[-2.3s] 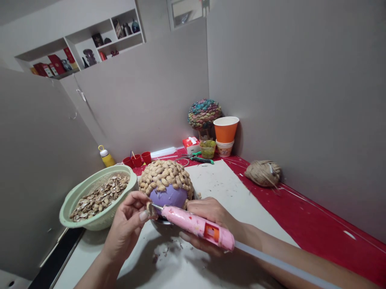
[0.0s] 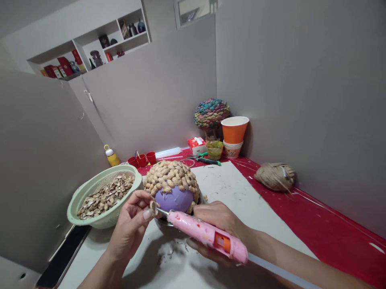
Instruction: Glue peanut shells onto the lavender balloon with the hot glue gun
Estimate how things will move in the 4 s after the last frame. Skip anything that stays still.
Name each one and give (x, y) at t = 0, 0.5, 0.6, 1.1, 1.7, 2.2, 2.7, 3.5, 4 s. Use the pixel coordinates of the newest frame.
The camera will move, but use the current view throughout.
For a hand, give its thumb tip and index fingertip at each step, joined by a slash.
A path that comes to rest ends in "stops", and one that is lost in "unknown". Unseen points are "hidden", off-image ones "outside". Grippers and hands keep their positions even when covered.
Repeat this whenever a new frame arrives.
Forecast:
pink hot glue gun: (206, 235) (205, 234) (206, 235) (205, 238) (202, 238) (201, 237) (202, 236) (201, 157) (194, 162)
peanut shell: (154, 208) (155, 207) (155, 208) (155, 206) (154, 205) (152, 204) (152, 204) (141, 206) (160, 205)
left hand: (153, 210)/(150, 198) (156, 212)/(152, 200) (156, 213)/(152, 200) (155, 211)/(150, 199) (153, 208)/(148, 196) (152, 207)/(147, 196) (149, 207)/(145, 196) (137, 212)/(133, 203) (159, 212)/(157, 207)
right hand: (190, 238)/(206, 240) (190, 239)/(209, 239) (189, 239)/(208, 240) (188, 242)/(207, 242) (188, 241)/(207, 240) (189, 240)/(209, 239) (190, 239)/(209, 238) (185, 164)/(186, 163) (183, 169)/(176, 161)

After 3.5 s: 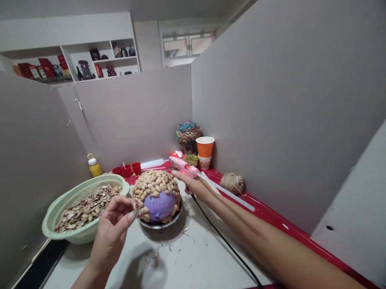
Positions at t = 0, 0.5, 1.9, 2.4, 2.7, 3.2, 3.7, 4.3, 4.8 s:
pink hot glue gun: (184, 167) (179, 170) (181, 171) (181, 172) (181, 171) (180, 172) (175, 212) (172, 213) (175, 210)
peanut shell: (137, 208) (153, 205) (164, 197) (164, 199) hidden hidden hidden hidden hidden
left hand: (134, 212)/(128, 206) (152, 212)/(151, 207) (160, 203)/(165, 200) (161, 206)/(165, 202) (151, 211)/(157, 204) (148, 195)/(147, 184) (151, 196)/(150, 179) (153, 197)/(153, 180) (155, 196)/(153, 179)
right hand: (173, 172)/(173, 172) (172, 176)/(165, 169) (171, 176)/(177, 180) (171, 177)/(179, 181) (172, 177)/(179, 181) (170, 177)/(175, 180) (163, 207)/(159, 205) (165, 211)/(157, 205) (166, 205)/(162, 201)

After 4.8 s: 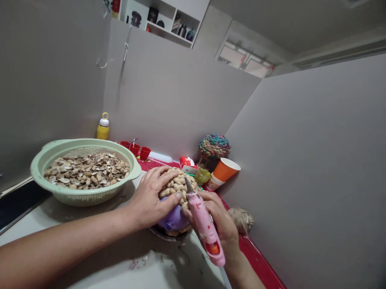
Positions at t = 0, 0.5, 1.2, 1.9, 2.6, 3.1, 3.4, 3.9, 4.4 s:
pink hot glue gun: (204, 225) (223, 210) (218, 200) (218, 182) (218, 182) (215, 181) stops
left hand: (179, 195)/(181, 174) (180, 197)/(181, 173) (180, 201)/(187, 173) (181, 197)/(188, 170) (181, 195)/(185, 170) (166, 180)/(172, 163) (163, 197)/(168, 190) (169, 202)/(173, 202) (166, 206)/(172, 209)
right hand: (190, 211)/(191, 206) (198, 205)/(201, 192) (202, 199)/(207, 193) (209, 185)/(209, 189) (208, 184)/(212, 191) (203, 183)/(214, 193) (203, 183)/(209, 190) (202, 182)/(210, 191) (201, 183)/(212, 192)

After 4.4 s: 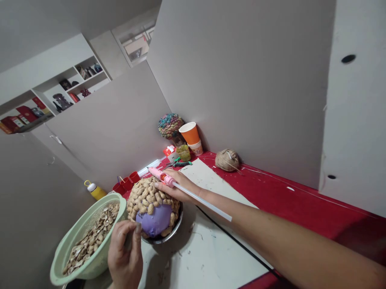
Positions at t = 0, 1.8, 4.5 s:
pink hot glue gun: (162, 177) (163, 178) (170, 172)
left hand: (136, 229)/(138, 228) outside/(122, 276) (109, 211)/(110, 207)
right hand: (154, 186)/(166, 185) (155, 185)/(161, 187) (161, 178)/(166, 178)

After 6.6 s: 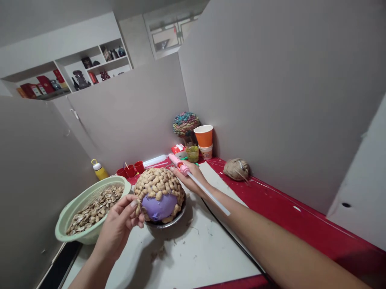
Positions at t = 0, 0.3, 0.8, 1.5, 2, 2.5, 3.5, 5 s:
pink hot glue gun: (180, 165) (180, 164) (180, 165) (179, 166) (178, 167) (177, 168) hidden (184, 173)
peanut shell: (138, 206) (143, 199) (144, 196) (145, 199) (143, 199) (144, 198) (165, 234) (177, 192)
left hand: (138, 202)/(138, 202) (144, 202)/(141, 195) (145, 200)/(144, 195) (144, 203)/(148, 200) (142, 205)/(147, 201) (142, 205)/(147, 201) (163, 242)/(159, 225) (144, 204)/(145, 204)

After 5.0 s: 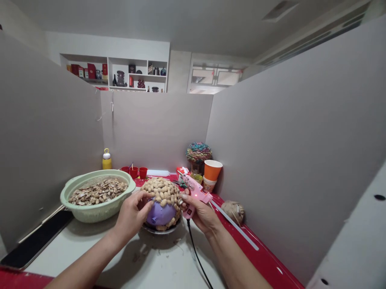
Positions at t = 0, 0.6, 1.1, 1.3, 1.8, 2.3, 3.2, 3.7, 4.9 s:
pink hot glue gun: (194, 190) (195, 191) (195, 191) (195, 191) (197, 191) (199, 190) (197, 202) (196, 198) (189, 218)
peanut shell: (183, 203) (183, 204) (183, 203) (183, 204) (182, 202) (186, 203) (181, 222) (171, 215) (168, 229)
peanut shell piece: (152, 200) (151, 198) (147, 197) (145, 204) (117, 236) hidden hidden hidden hidden
left hand: (151, 201)/(151, 202) (151, 200)/(151, 204) (149, 199)/(148, 203) (147, 204)/(144, 210) (118, 237)/(108, 248) (120, 227)/(120, 220) (181, 221)/(175, 220) (168, 216)/(165, 214) (168, 229)/(163, 229)
right hand: (183, 195)/(186, 194) (182, 195)/(185, 195) (182, 196)/(185, 195) (182, 196)/(185, 195) (183, 196)/(186, 195) (185, 195)/(189, 195) (183, 214)/(183, 218) (183, 202)/(182, 209) (171, 226)/(174, 225)

